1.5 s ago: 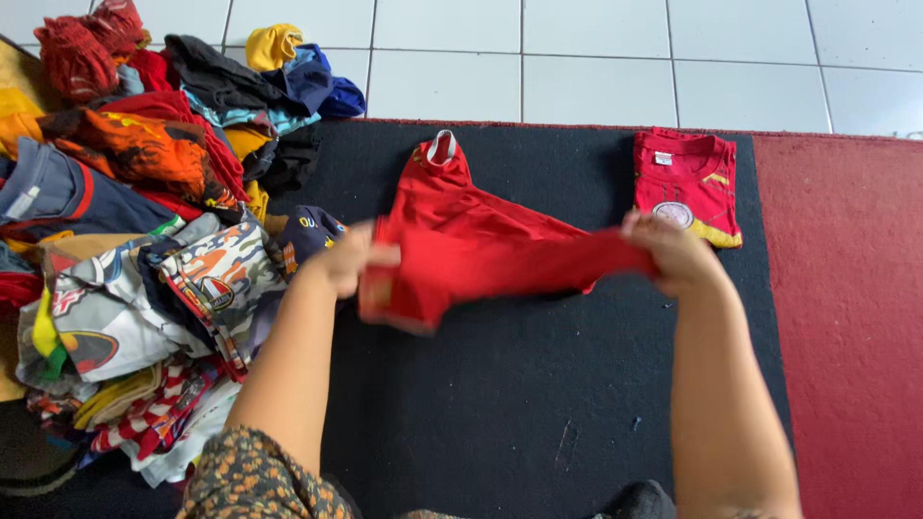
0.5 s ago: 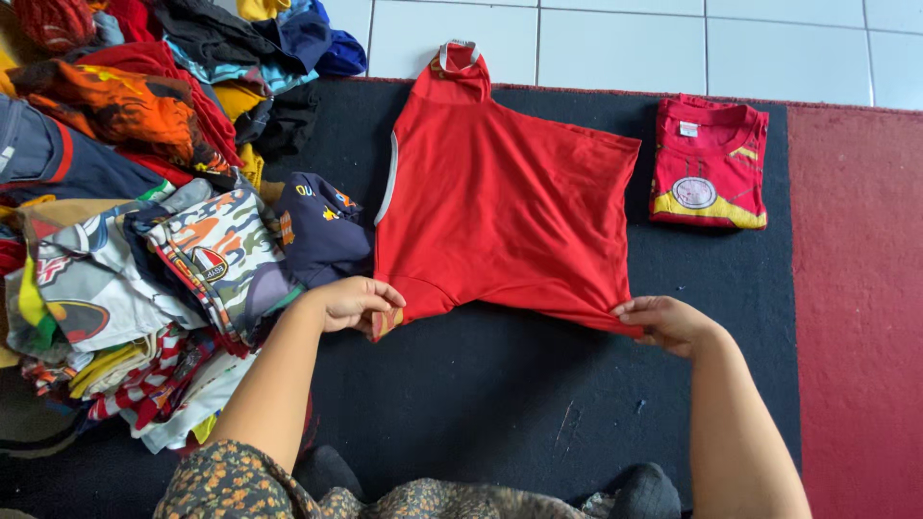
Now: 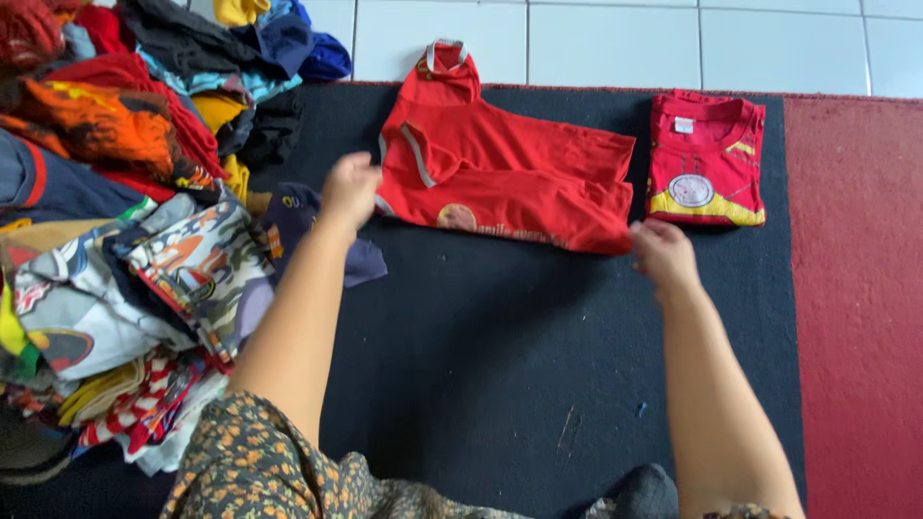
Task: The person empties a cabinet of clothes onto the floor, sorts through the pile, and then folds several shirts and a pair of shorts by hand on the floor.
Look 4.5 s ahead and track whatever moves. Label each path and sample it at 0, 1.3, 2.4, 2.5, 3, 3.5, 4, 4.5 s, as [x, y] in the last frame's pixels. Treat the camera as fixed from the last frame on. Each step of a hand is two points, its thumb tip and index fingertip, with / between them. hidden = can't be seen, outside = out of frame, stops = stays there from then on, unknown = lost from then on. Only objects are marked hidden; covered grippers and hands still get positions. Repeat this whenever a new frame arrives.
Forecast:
red T-shirt with gray trim: [502, 176] [510, 233] [518, 238] [519, 236] [523, 234] [515, 259] stops
left hand: [377, 173]/[365, 160] [404, 248]/[415, 221] [458, 275]/[434, 224] [457, 244]/[429, 203] [453, 165]/[445, 154] [403, 273]/[406, 256] [427, 253]/[413, 246] [418, 225]/[423, 231]
right hand: [633, 224]/[637, 225] [544, 277]/[555, 259] [570, 240]/[595, 207] [590, 222]/[615, 192] [621, 190]/[621, 176] [647, 280]/[637, 265] [612, 265]/[649, 264] [602, 249]/[604, 236]

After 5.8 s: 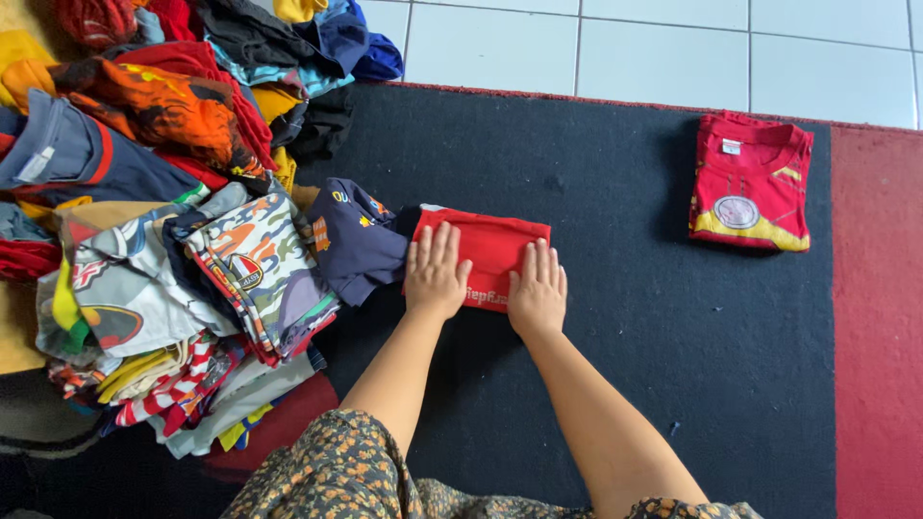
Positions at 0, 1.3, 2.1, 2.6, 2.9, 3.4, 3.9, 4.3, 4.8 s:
red T-shirt with gray trim: [486, 257] outside [744, 154] [651, 181] stops
navy long-sleeve shirt with truck prints: [353, 241] [353, 241] [353, 241] [352, 227] [373, 230] [568, 263] [591, 265] [597, 206] [508, 202]
left hand: [468, 262]/[452, 227] [582, 241]/[589, 228] [524, 238]/[534, 245] [397, 246]/[374, 217] [394, 231]/[381, 224] [544, 274]/[553, 235] [560, 297]/[552, 263] [409, 224]/[405, 199] [383, 296]/[391, 273]
right hand: [511, 271]/[533, 241] [620, 270]/[617, 250] [648, 210]/[645, 197] [595, 229]/[587, 228] [520, 264]/[513, 264] [587, 277]/[583, 253] [652, 234]/[663, 218] [817, 124]/[813, 164] [669, 272]/[652, 251]

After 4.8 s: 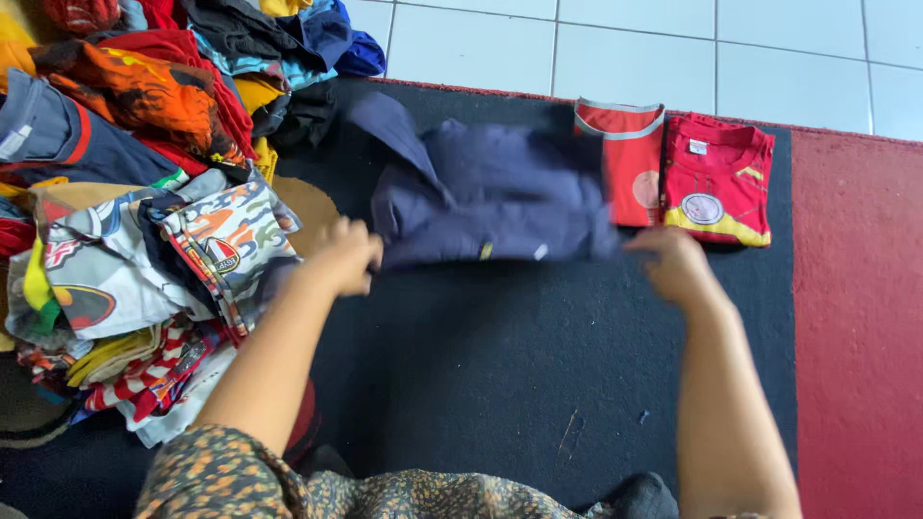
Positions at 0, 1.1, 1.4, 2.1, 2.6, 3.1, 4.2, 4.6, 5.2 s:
navy long-sleeve shirt with truck prints: [490, 195] [470, 236] [458, 26] [480, 251] [481, 211] [475, 220] [477, 231] [481, 227] [474, 222]
left hand: [367, 284]/[375, 261] [382, 167]/[382, 169] outside [397, 347]/[400, 327] [398, 227]/[373, 203] [374, 273]/[368, 269] [433, 197]/[406, 190] [468, 212]/[460, 212] [410, 291]/[408, 281]
right hand: [642, 264]/[626, 244] [610, 221]/[597, 216] [752, 29]/[760, 16] [575, 338]/[574, 316] [573, 266]/[593, 246] [590, 292]/[599, 266] [535, 267]/[552, 233] [566, 252]/[561, 236] [548, 280]/[580, 233]

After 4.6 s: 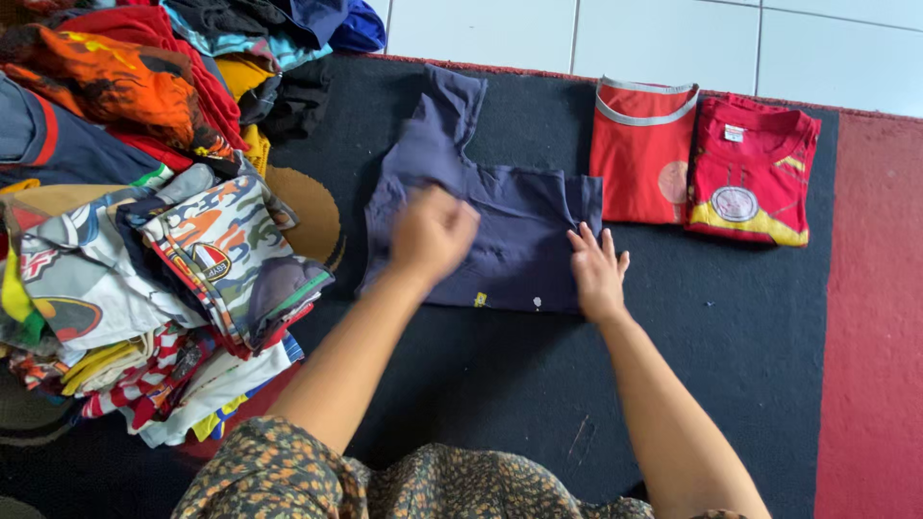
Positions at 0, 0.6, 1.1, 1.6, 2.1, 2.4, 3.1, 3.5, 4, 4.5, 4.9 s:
navy long-sleeve shirt with truck prints: [487, 234] [480, 227] [481, 230] [485, 222] [478, 264] [485, 266] [489, 265] [484, 263] [486, 254] [423, 235] [395, 246]
left hand: [472, 216]/[464, 216] [411, 295]/[410, 284] [410, 165]/[394, 142] [405, 152]/[409, 151] [427, 260]/[403, 263] [443, 290]/[445, 284] [446, 244]/[440, 228] [397, 226]/[362, 205] [371, 201]/[358, 192] [424, 233]/[422, 215] [434, 253]/[431, 226]
right hand: [579, 254]/[574, 233] [558, 284]/[594, 233] [585, 200]/[608, 169] [617, 204]/[626, 183] [560, 260]/[551, 245] [473, 266]/[438, 244] [552, 256]/[563, 235] [576, 254]/[598, 237] [570, 264]/[593, 261] [426, 293]/[426, 258] [442, 265]/[440, 230]

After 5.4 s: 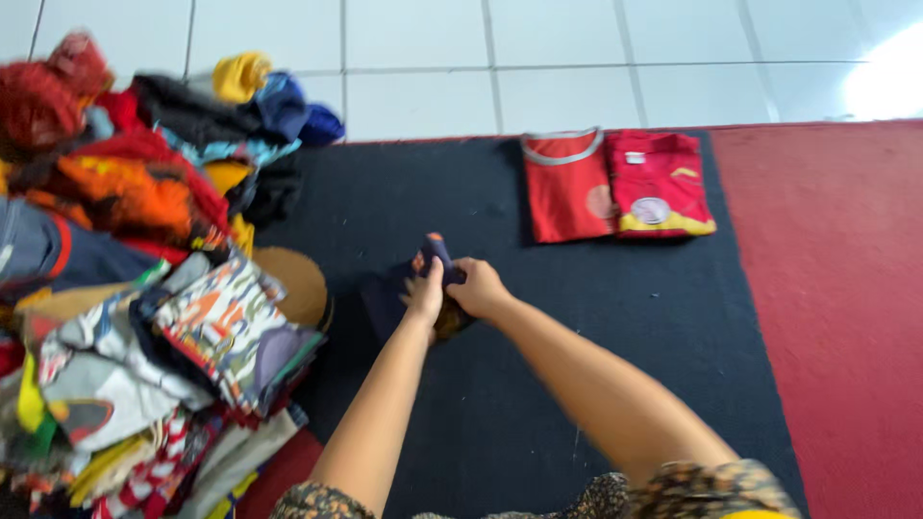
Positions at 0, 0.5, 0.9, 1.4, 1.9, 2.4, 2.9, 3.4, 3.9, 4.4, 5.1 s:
navy long-sleeve shirt with truck prints: [421, 288] [601, 251] [663, 208] [644, 169] [671, 173] stops
camouflage T-shirt with purple back: [231, 329] [231, 329] [231, 329] [231, 329] [231, 329] [231, 329] [238, 306] [472, 269] [493, 208] [498, 223] [460, 255]
left hand: [433, 257]/[424, 268] [576, 264]/[591, 267] [646, 215]/[645, 209] [609, 210]/[599, 208] [619, 248]/[605, 247] [505, 246]/[496, 243] [303, 332]/[302, 330] [461, 171]/[453, 174] [408, 179]/[411, 165] [491, 215]/[482, 197] [316, 158]/[290, 123]
right hand: [450, 288]/[448, 268] [643, 310]/[644, 267] [693, 225]/[687, 220] [666, 194]/[670, 181] [630, 207]/[640, 175] [563, 260]/[568, 233] [453, 281]/[452, 263] [484, 232]/[482, 207] [561, 194]/[571, 179] [498, 226]/[510, 185] [547, 209]/[546, 191]

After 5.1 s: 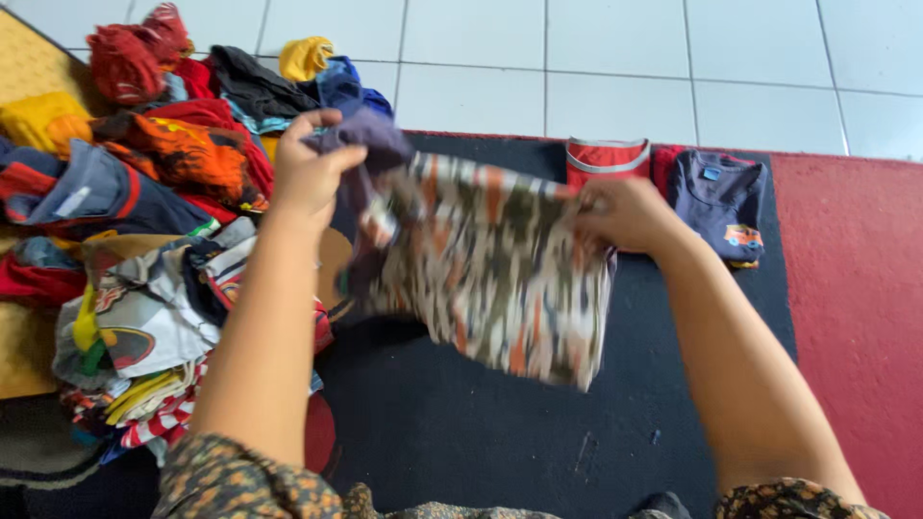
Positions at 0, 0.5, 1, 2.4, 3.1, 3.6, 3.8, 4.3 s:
camouflage T-shirt with purple back: [483, 259] [488, 172] [477, 258] [490, 252] [495, 263] [487, 262] [489, 279] [487, 280]
left hand: [359, 149]/[339, 112] [361, 261]/[374, 235] [368, 352]/[388, 351] [474, 300]/[473, 282] [425, 213]/[397, 188] [414, 237]/[414, 232] [385, 312]/[398, 309] [459, 304]/[447, 268]
right hand: [579, 225]/[579, 207] [585, 255]/[581, 245] [578, 348]/[572, 334] [493, 321]/[494, 290] [570, 232]/[568, 193] [592, 259]/[588, 248] [597, 297]/[593, 283] [528, 288]/[539, 259]

